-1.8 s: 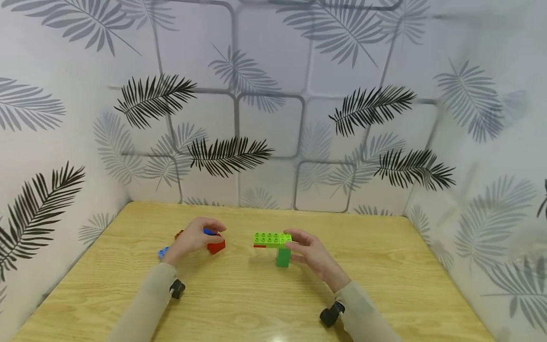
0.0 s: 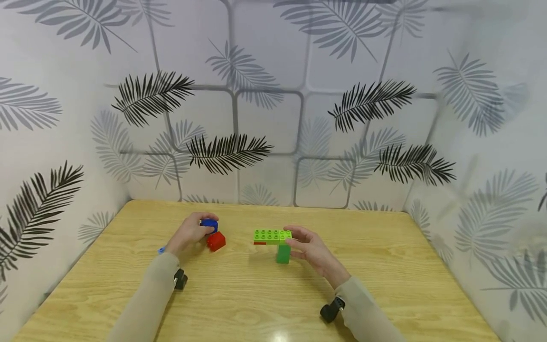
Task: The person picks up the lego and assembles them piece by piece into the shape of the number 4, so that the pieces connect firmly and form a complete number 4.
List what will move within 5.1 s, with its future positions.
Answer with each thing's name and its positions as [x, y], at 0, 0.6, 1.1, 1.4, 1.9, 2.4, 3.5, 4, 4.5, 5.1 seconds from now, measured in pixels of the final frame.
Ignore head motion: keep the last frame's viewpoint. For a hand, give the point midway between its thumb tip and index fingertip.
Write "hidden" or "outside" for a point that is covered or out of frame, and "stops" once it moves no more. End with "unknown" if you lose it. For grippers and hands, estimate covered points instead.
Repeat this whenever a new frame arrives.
dark blue lego brick: [209, 226] [221, 216] [238, 218] [246, 215] [255, 215] [268, 219] [283, 228] stops
left hand: [221, 220] [234, 211] [247, 209] [254, 208] [260, 208] [273, 212] [286, 222] stops

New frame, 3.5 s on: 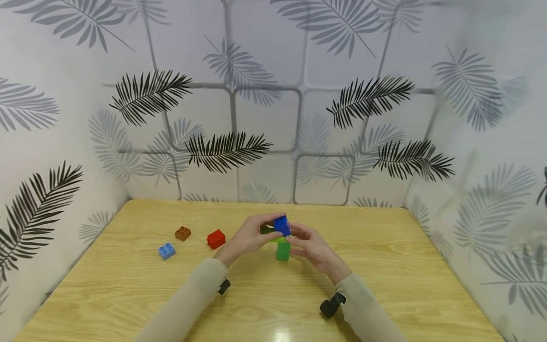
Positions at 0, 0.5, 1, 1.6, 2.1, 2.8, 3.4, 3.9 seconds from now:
left hand: [285, 219] [287, 220] [288, 222] [286, 220] [272, 219] [239, 216] [229, 227] [228, 232]

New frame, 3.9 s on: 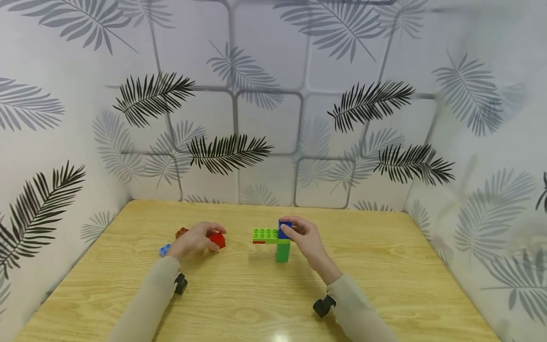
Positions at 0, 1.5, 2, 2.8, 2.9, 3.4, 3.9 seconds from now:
red lego brick: [217, 240] [233, 220] [247, 220] [259, 226] stops
left hand: [228, 234] [244, 215] [255, 215] [265, 220] [266, 221] [266, 226] [266, 227]

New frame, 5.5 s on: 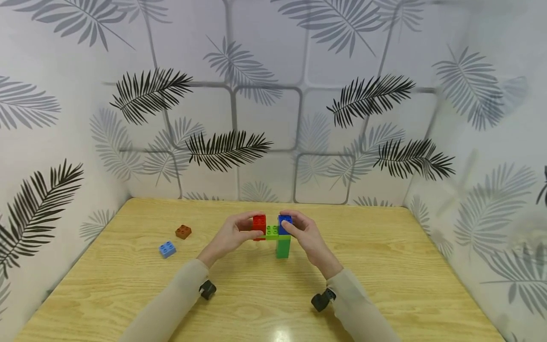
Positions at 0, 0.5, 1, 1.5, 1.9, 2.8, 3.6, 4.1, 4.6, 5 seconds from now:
brown lego brick: [183, 231] [183, 231] [183, 231] [183, 231] [183, 231] [186, 232] [198, 218] [215, 210] [231, 202] [235, 202]
left hand: [267, 218] [266, 218] [252, 216] [228, 213] [208, 211] [197, 228] [211, 214] [224, 204] [237, 199] [241, 198]

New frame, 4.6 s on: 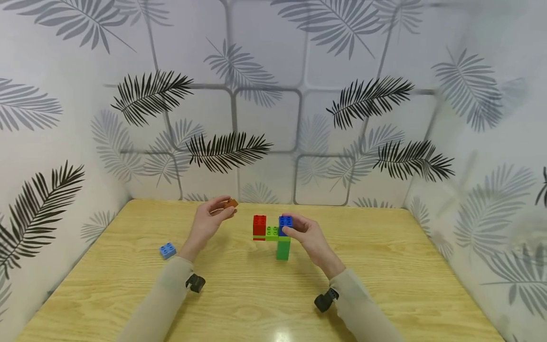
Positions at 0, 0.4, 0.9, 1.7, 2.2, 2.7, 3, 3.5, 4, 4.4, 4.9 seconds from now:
brown lego brick: [231, 203] [235, 203] [246, 203] [267, 209] [275, 210] [281, 214] [284, 216] stops
left hand: [237, 200] [241, 199] [251, 198] [270, 206] [276, 206] [282, 210] [285, 211] [288, 212] [290, 215] stops

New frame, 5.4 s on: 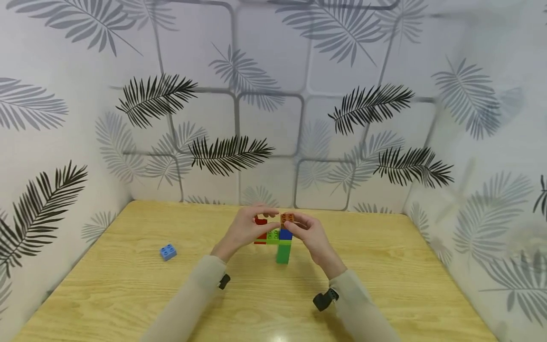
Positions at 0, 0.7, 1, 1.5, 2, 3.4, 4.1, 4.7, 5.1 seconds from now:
light blue lego brick: [168, 252] [168, 252] [168, 252] [168, 252] [168, 252] [205, 241] [239, 216] [255, 213] [262, 217]
left hand: [280, 215] [254, 213] [240, 221] [217, 229] [193, 232] [218, 238] [249, 212] [261, 208] [267, 214]

